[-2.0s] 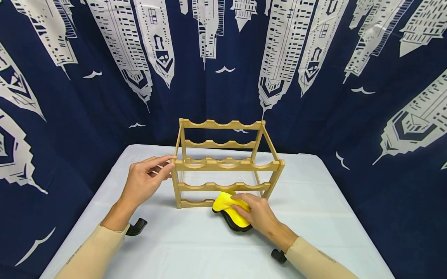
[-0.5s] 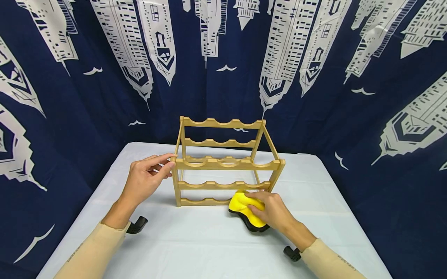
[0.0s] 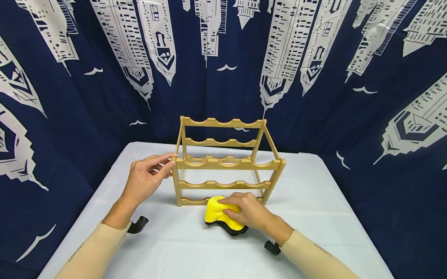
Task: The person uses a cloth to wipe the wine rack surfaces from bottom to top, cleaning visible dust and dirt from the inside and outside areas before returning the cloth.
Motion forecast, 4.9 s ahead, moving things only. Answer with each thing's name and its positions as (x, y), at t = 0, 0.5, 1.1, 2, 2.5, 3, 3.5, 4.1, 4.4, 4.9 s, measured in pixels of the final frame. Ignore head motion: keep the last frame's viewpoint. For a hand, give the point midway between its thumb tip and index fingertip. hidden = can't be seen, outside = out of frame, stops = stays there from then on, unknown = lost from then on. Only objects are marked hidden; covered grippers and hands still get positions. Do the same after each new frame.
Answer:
yellow and black cloth: (223, 215) (196, 216) (198, 216) (230, 217) (247, 217) (257, 216) (242, 210) (197, 193) (188, 191) (185, 193)
right hand: (225, 207) (199, 207) (203, 206) (233, 206) (251, 205) (262, 205) (245, 199) (204, 179) (196, 176) (189, 182)

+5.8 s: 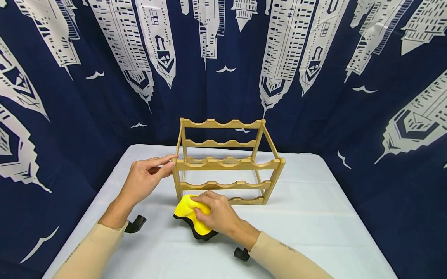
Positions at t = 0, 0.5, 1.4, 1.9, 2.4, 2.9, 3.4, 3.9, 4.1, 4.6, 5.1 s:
yellow and black cloth: (194, 216) (184, 211) (203, 214) (254, 193) (264, 192) (266, 205) (264, 208) (281, 206) (288, 205) (290, 195) (291, 190)
left hand: (179, 160) (179, 160) (180, 160) (180, 161) (181, 160) (181, 160) (181, 161) (204, 159) (240, 160) (289, 159) (285, 164)
right hand: (198, 203) (190, 197) (208, 202) (259, 183) (275, 180) (272, 194) (269, 198) (284, 193) (291, 191) (296, 183) (297, 178)

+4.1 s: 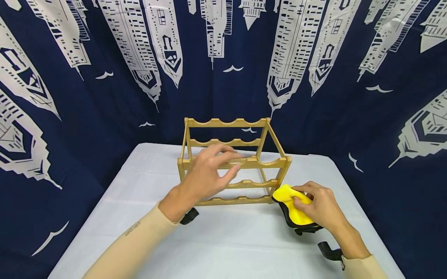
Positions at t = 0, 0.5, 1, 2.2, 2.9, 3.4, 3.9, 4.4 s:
yellow and black cloth: (295, 208) (298, 198) (298, 193) (278, 199) (245, 202) (245, 201) (237, 202) (232, 211)
wooden wine rack: (232, 161) (231, 161) (227, 163) (213, 160) stops
left hand: (245, 161) (296, 161) (292, 166) (245, 180) (241, 179) stops
right hand: (298, 194) (303, 185) (305, 180) (286, 186) (254, 190) (253, 190) (247, 187) (239, 200)

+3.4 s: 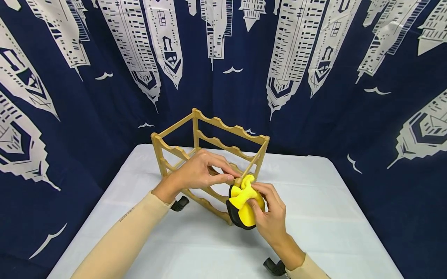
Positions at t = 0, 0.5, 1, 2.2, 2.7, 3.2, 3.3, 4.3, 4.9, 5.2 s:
yellow and black cloth: (245, 202) (237, 203) (232, 212) (234, 220) (236, 202) (234, 207) (234, 211) (251, 218) (275, 205) (285, 200)
left hand: (240, 179) (240, 179) (240, 179) (240, 179) (239, 172) (240, 175) (240, 175) (250, 182) (247, 183) (242, 184)
right hand: (253, 191) (247, 188) (239, 201) (241, 211) (247, 194) (245, 202) (244, 206) (260, 211) (287, 200) (299, 195)

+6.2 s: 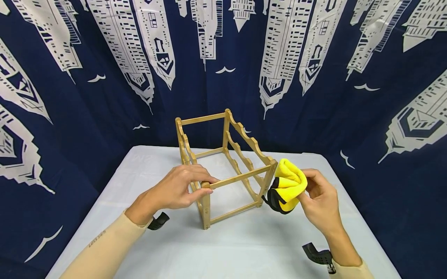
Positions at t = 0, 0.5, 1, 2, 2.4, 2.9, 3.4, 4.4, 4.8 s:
yellow and black cloth: (286, 187) (267, 190) (252, 190) (215, 190) (230, 187) (257, 181) (235, 185) (223, 186) (219, 209)
left hand: (220, 188) (217, 188) (211, 185) (204, 186) (204, 186) (204, 187) (202, 188) (203, 186) (206, 185)
right hand: (298, 182) (276, 185) (260, 181) (216, 187) (232, 184) (262, 176) (237, 183) (222, 191) (225, 205)

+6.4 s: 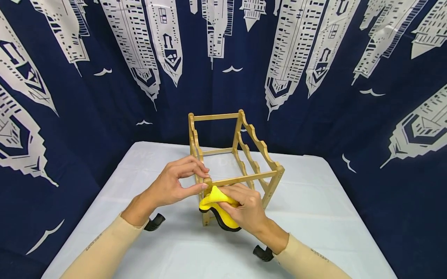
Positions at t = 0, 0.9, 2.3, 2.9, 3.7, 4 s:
yellow and black cloth: (220, 208) (266, 189) (257, 216) (232, 211) (238, 218) (244, 217)
right hand: (220, 198) (263, 188) (257, 204) (233, 205) (237, 213) (245, 212)

